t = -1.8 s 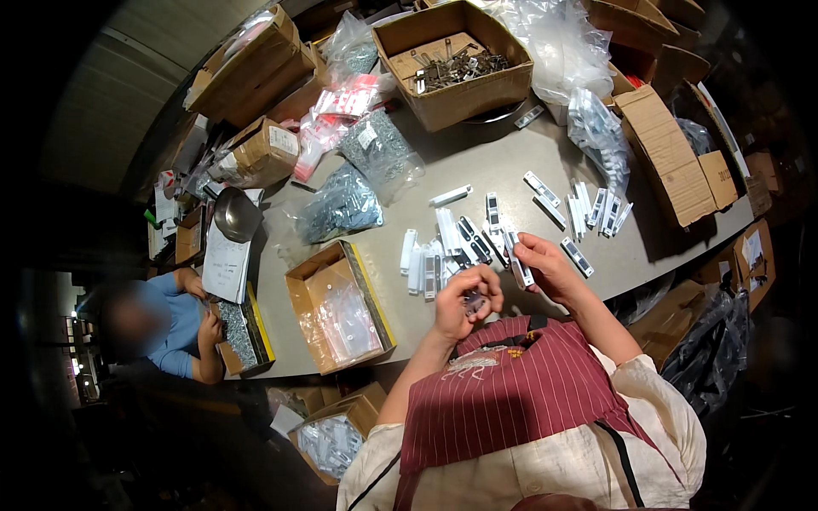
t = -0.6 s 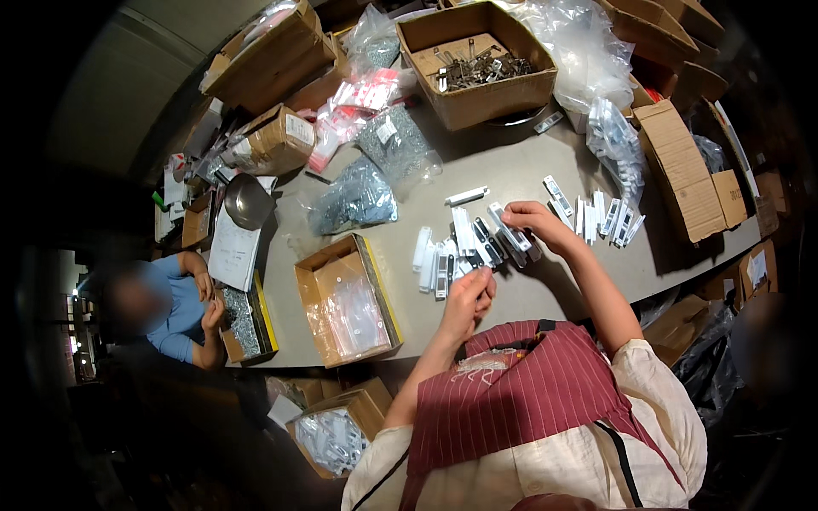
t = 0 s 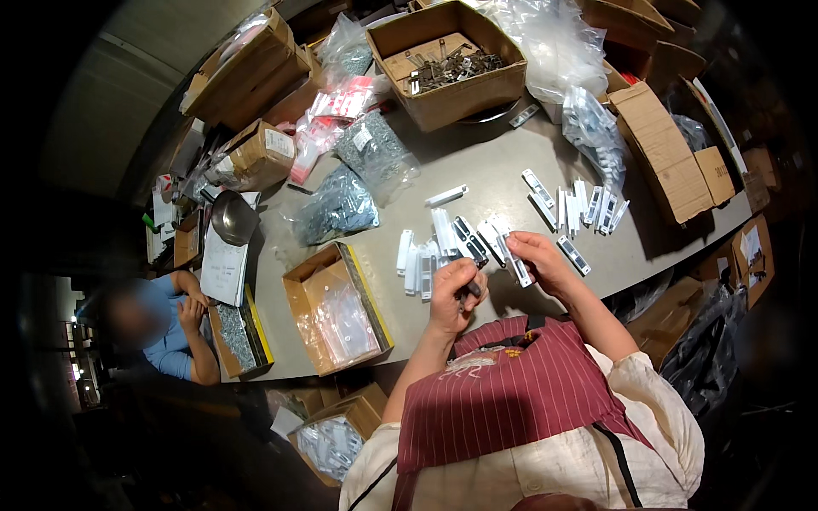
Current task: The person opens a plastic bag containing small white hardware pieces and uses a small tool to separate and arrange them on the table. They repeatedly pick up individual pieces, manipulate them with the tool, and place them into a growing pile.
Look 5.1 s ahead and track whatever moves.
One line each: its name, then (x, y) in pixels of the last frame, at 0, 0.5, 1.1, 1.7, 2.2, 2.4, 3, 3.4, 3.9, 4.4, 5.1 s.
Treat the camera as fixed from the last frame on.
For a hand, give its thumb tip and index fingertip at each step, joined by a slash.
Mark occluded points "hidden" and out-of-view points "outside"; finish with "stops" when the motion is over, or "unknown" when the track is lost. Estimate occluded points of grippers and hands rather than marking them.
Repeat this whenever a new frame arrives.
white latch with dark slot: (515, 261) (509, 268) (558, 204) (558, 204) (558, 204) (558, 204) (558, 204) (558, 204) (558, 204) (558, 204) hidden
white latch with dark slot: (500, 230) (500, 230) (506, 235) (520, 288) (509, 296) (516, 264) (507, 269) (507, 276) (503, 277) (508, 274) (554, 221)
handful of small metal plates: (468, 293) (475, 304) (483, 318) (471, 307) (462, 298) (457, 299) (475, 297) (484, 297) (483, 300) (472, 302) (454, 305)
left hand: (474, 267)/(483, 282) (513, 285)/(507, 307) (497, 290)/(506, 312) (496, 269)/(494, 283) (480, 279)/(478, 293) (444, 280)/(447, 304) (504, 277)/(508, 301) (507, 283)/(508, 304) (509, 287)/(510, 310) (490, 272)/(495, 298) (444, 274)/(454, 296)
right hand: (509, 242)/(507, 257) (502, 259)/(507, 265) (506, 240)/(519, 233) (505, 270)/(499, 280) (492, 273)/(489, 290) (508, 251)/(500, 268) (494, 250)/(495, 262) (488, 255)/(493, 266) (492, 252)/(481, 272) (494, 248)/(483, 265) (552, 201)/(546, 210)

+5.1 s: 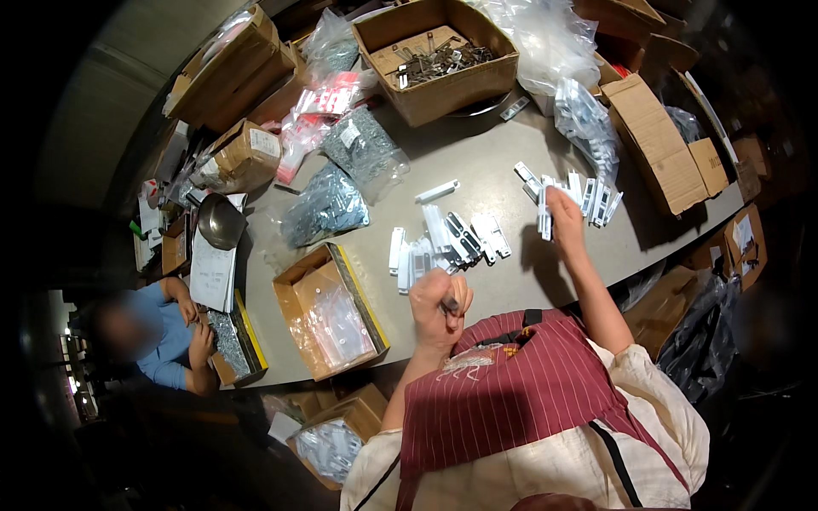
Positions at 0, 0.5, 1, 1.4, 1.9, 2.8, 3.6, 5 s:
white latch with dark slot: (544, 213) (514, 190) stops
white latch with dark slot: (497, 238) (506, 224) (514, 254) (528, 293) (539, 243) (514, 255) (503, 270) hidden
handful of small metal plates: (450, 304) (471, 305) (470, 267) (478, 277) (489, 292) (484, 290) hidden (457, 293)
left hand: (438, 273)/(450, 295) (479, 269)/(487, 280) (489, 258)/(484, 267) (482, 262)/(478, 255) (485, 265)/(498, 276) (506, 274)/(509, 294) (494, 268)/(502, 287) (459, 266)/(468, 272)
right hand: (544, 194)/(537, 203) (510, 229)/(514, 218) (510, 265)/(509, 254) (498, 278)/(483, 261) (532, 233)/(517, 237) (513, 250)/(499, 257) (501, 256)/(490, 271) (503, 225)/(513, 199)

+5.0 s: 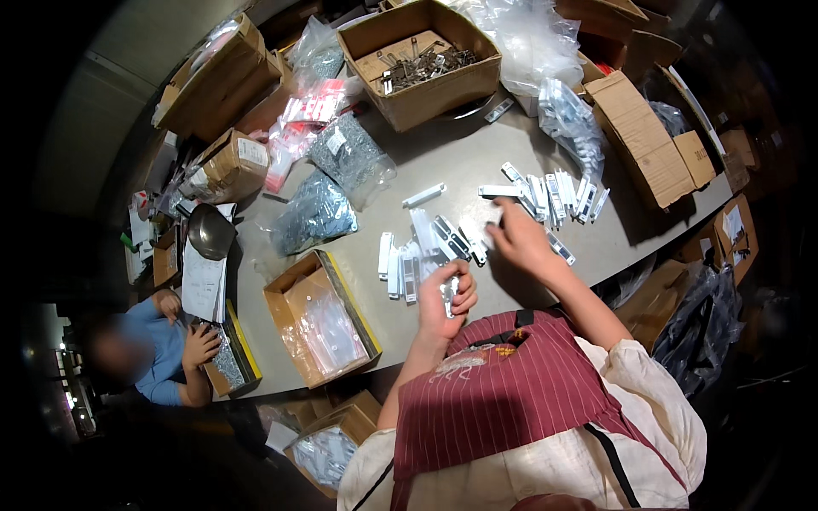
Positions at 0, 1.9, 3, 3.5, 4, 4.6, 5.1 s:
white latch with dark slot: hidden (486, 243) (508, 265) (502, 299) (498, 265) hidden hidden
white latch with dark slot: (424, 195) (424, 195) (424, 195) (424, 195) (424, 195) (424, 195) (457, 228)
handful of small metal plates: (449, 295) hidden hidden hidden hidden (474, 311) (454, 296)
left hand: (449, 267)/(459, 273) (513, 291)/(501, 290) (493, 287)/(499, 288) (486, 283)/(482, 295) (500, 282)/(504, 301) (481, 283)/(499, 299) (457, 271)/(469, 275)
right hand: (493, 226)/(503, 200) (496, 239)/(492, 244) (505, 254)/(497, 252) (491, 279)/(484, 286) (494, 249)/(493, 261) (464, 206)/(462, 190) (466, 231)/(463, 231)

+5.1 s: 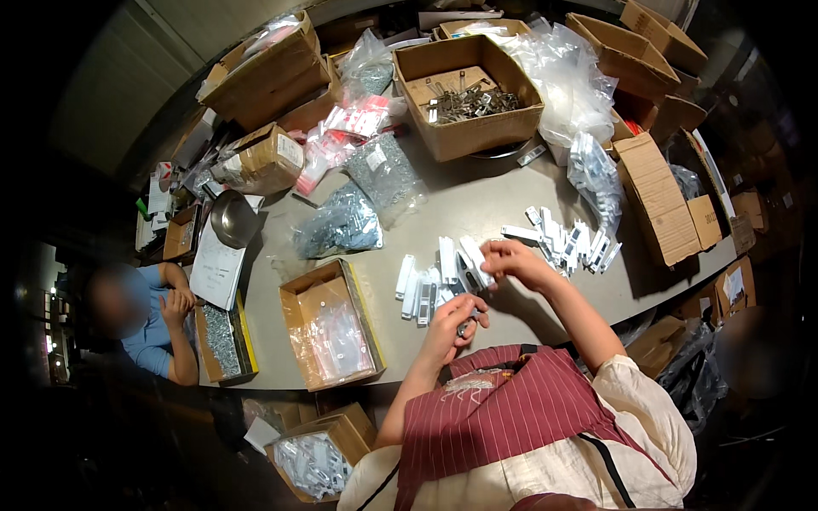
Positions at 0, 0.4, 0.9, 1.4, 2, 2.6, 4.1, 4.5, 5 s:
white latch with dark slot: (477, 261) (495, 292) (509, 301) (485, 301) (546, 264) (539, 263) (534, 268) stops
white latch with dark slot: (494, 260) (494, 260) (494, 260) (494, 260) (494, 260) (494, 260) (502, 302) (497, 289) (488, 306)
handful of small metal plates: (465, 324) (481, 320) (471, 336) (383, 314) (286, 285) hidden (465, 317) (468, 326) hidden
left hand: (471, 301)/(482, 307) (506, 324)/(497, 328) (484, 314)/(491, 324) (482, 294)/(485, 313) (274, 264)/(283, 272) (297, 222)/(306, 214) (461, 299)/(466, 313) (469, 303)/(481, 322) (493, 316)/(491, 337)
right hand: (485, 265)/(481, 265) (498, 289)/(495, 296) (507, 279)/(500, 295) (489, 289)/(485, 303) (545, 249)/(545, 265) (545, 261)/(554, 252) (489, 285)/(491, 297) (495, 278)/(492, 286) (483, 296)/(482, 299)

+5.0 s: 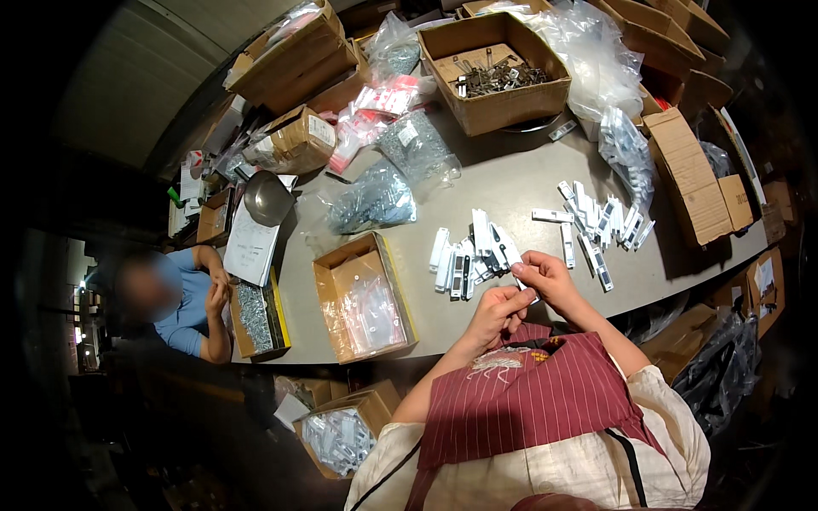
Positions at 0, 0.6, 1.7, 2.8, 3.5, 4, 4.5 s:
white latch with dark slot: (521, 280) (520, 277) (554, 205) stops
white latch with dark slot: hidden hidden (480, 224) (518, 286) (533, 245) (515, 260) (518, 261)
left hand: (527, 290)/(524, 311) (526, 293)/(526, 310) (491, 291)/(499, 296) (490, 269)/(493, 278) (434, 272)/(435, 288) (505, 274)/(516, 298) (495, 294)/(500, 303)
right hand: (517, 269)/(516, 273) (516, 264)/(512, 264) (480, 225)/(487, 216) (500, 269)/(484, 268) (530, 227)/(512, 228) (518, 242)/(503, 247) (514, 257)/(512, 252)

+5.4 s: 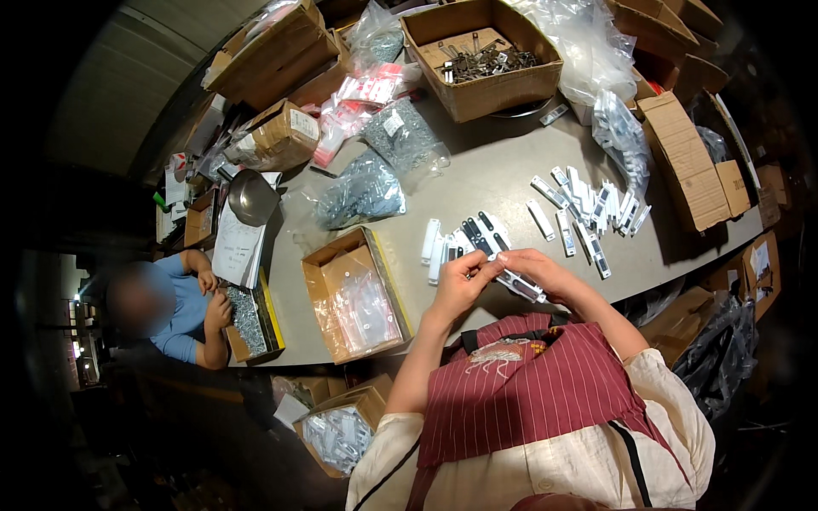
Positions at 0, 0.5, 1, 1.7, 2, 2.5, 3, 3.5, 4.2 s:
white latch with dark slot: (518, 284) (524, 252) (510, 259) (569, 211) (571, 236) stops
handful of small metal plates: (470, 272) (480, 294) (484, 298) (488, 302) (490, 304) (486, 321) hidden hidden hidden
small metal plate: hidden hidden hidden (545, 284) (542, 285) (539, 309) hidden hidden hidden
white latch with dark slot: hidden hidden hidden (499, 233) (499, 233) (499, 233) (499, 233) (491, 229) (481, 230)
left hand: (498, 264)/(483, 280) (484, 269)/(491, 277) (517, 274)/(518, 292) (481, 307)/(487, 322) (489, 284)/(505, 292) (489, 292)/(505, 297) (334, 239)/(344, 247) (316, 195)/(327, 189) (426, 248)/(430, 249)
right hand: (503, 256)/(494, 268) (523, 226)/(513, 234) (506, 245)/(509, 235) (564, 220)/(575, 197) (547, 307)/(541, 290) (545, 313)/(539, 305) (497, 239)/(507, 218) (498, 251)/(508, 229) (499, 248)/(497, 236)

